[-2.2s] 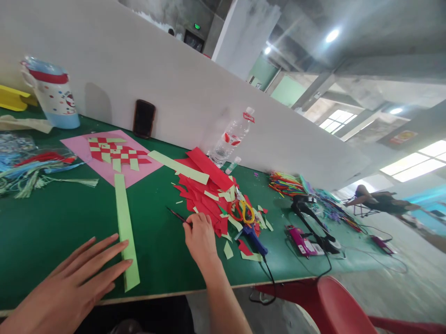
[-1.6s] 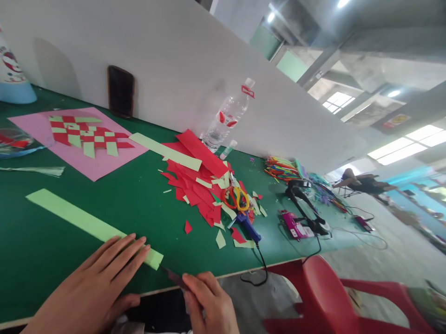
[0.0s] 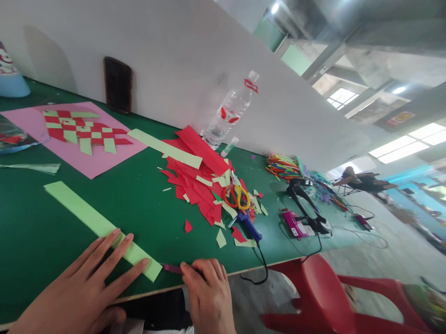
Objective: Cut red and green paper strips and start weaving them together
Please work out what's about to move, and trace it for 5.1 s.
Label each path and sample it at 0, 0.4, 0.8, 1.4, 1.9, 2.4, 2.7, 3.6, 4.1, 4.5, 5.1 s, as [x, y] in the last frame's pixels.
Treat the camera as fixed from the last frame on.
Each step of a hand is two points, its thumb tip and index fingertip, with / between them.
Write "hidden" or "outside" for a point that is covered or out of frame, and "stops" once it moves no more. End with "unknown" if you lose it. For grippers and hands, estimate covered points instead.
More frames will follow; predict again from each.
pink craft knife: [176, 269] [172, 265] [165, 264] [165, 261] [161, 257] [157, 255] [158, 252] [154, 250] [155, 251] [151, 250] [149, 249]
light green paper strip: [104, 228] [107, 229] [106, 229] [108, 230] [108, 230] [110, 231] [112, 231] [116, 237] [119, 239] stops
left hand: [130, 307]/[147, 263] [129, 317]/[147, 266] [128, 316]/[147, 265] [120, 312]/[134, 250] [116, 315]/[133, 252] [115, 316]/[134, 252] [117, 316]/[135, 252] [117, 320]/[130, 246] [115, 321]/[129, 248] [116, 319]/[128, 247] [120, 317]/[123, 240]
right hand: [191, 272]/[178, 266] [187, 266]/[175, 263] [179, 262]/[168, 260] [178, 260]/[167, 257] [175, 256]/[165, 254] [172, 254]/[161, 251] [173, 253]/[162, 250] [167, 251]/[158, 247] [167, 253]/[158, 249] [163, 249]/[154, 246] [159, 249]/[152, 245]

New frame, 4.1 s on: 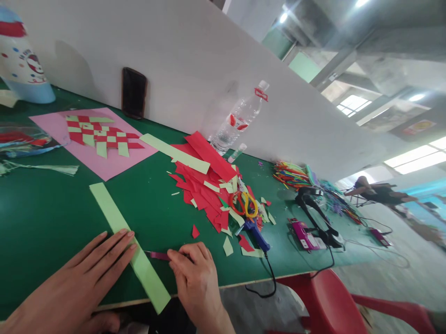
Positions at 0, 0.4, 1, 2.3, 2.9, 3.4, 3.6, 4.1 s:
pink craft knife: [162, 256] [159, 254] [157, 253] [160, 252] [155, 250] [152, 247] [154, 244] [155, 250]
light green paper strip: [128, 241] [129, 242] [129, 242] [133, 249] [132, 249] [134, 250] [135, 252] [138, 256]
left hand: [122, 325]/[138, 251] [123, 323]/[138, 250] [127, 321]/[133, 243] stops
right hand: [174, 258]/[165, 254] [170, 255]/[162, 251] [166, 254]/[160, 250] [172, 254]/[163, 249] [166, 250]/[158, 247] [162, 248]/[155, 243] [164, 247]/[157, 242] [166, 252]/[158, 247]

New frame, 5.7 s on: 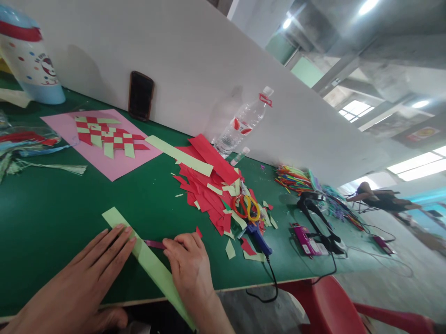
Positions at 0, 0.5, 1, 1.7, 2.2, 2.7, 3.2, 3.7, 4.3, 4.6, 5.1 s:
pink craft knife: [158, 245] [157, 242] [159, 249] [155, 245] [153, 244] [153, 243] [152, 240] [155, 243] [150, 242] [151, 241] [149, 238]
light green paper strip: [147, 260] [148, 262] [149, 270] [146, 269] [149, 266] [150, 268] stops
left hand: [130, 319]/[136, 241] [131, 320]/[137, 244] [124, 313]/[138, 245] [123, 315]/[131, 240] [124, 315]/[132, 240] [122, 319]/[133, 242] [121, 322]/[133, 244] [120, 313]/[134, 245] [122, 316]/[134, 243] [122, 314]/[134, 242] [123, 311]/[135, 243]
right hand: [168, 247]/[161, 242] [167, 245]/[161, 240] [169, 253]/[162, 249] [163, 249]/[157, 245] [161, 246]/[155, 242] [162, 246]/[157, 241] [162, 243]/[156, 238] [164, 244]/[158, 241] [159, 244]/[153, 240] [160, 243]/[154, 239] [159, 241]/[153, 235]

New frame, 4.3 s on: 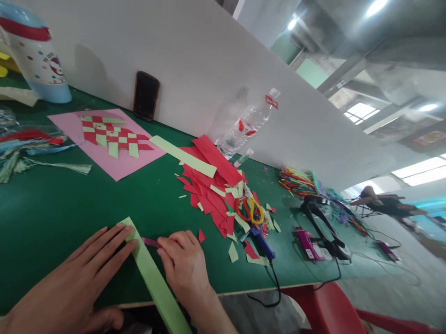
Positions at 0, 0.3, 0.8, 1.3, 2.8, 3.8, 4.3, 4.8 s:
pink craft knife: [154, 243] [155, 242] [152, 239] [152, 235] [153, 222] [184, 232] stops
light green paper strip: [152, 274] [151, 273] [152, 272] [155, 269] [157, 270] [170, 254] [172, 262] [164, 241]
light green paper strip: hidden hidden hidden hidden hidden hidden [150, 257] [146, 275]
left hand: [124, 317]/[138, 245] [125, 315]/[138, 243] [125, 312]/[139, 244] [124, 313]/[138, 244] [122, 307]/[138, 243] [132, 267]/[138, 239] [167, 243]/[161, 247] [173, 245]/[163, 230]
right hand: [163, 246]/[157, 241] [163, 245]/[157, 240] [162, 242]/[156, 237] [161, 238]/[155, 234] [162, 226]/[157, 220] [174, 254]/[168, 242] [173, 243]/[171, 243] [169, 255]/[157, 253]

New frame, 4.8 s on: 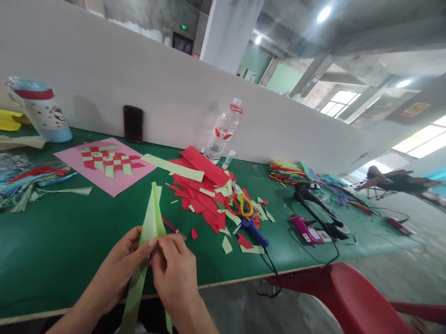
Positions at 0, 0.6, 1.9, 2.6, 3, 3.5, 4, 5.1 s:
light green paper strip: [156, 237] [151, 253] [147, 245] [151, 241] [156, 235] [153, 234] [154, 235] [163, 230]
light green paper strip: [141, 264] [131, 268] [145, 205] stops
left hand: [161, 236]/[156, 230] [154, 230]/[150, 225] [170, 219]/[168, 223] [166, 224]/[165, 232] [165, 226]/[160, 245] [162, 225]/[162, 244] [164, 229]/[157, 251] [142, 257]/[135, 262]
right hand: [161, 248]/[150, 248] [152, 266]/[156, 242] [149, 260]/[154, 237] [163, 208]/[169, 223] [168, 206]/[174, 221] [155, 213]/[161, 225] [171, 204]/[172, 216] [194, 193]/[192, 203]

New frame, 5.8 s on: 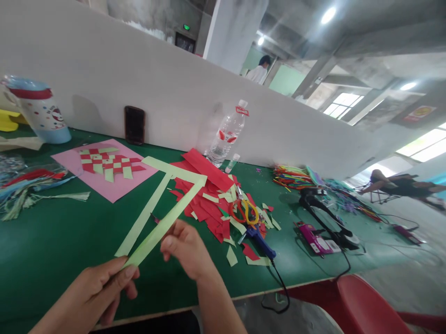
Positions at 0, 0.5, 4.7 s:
light green paper strip: [164, 226] [172, 245] [164, 278]
left hand: [139, 263]/[135, 285] [140, 284]/[129, 321] unknown
right hand: [164, 237]/[161, 235] [164, 247]/[168, 255] [207, 226]/[213, 238]

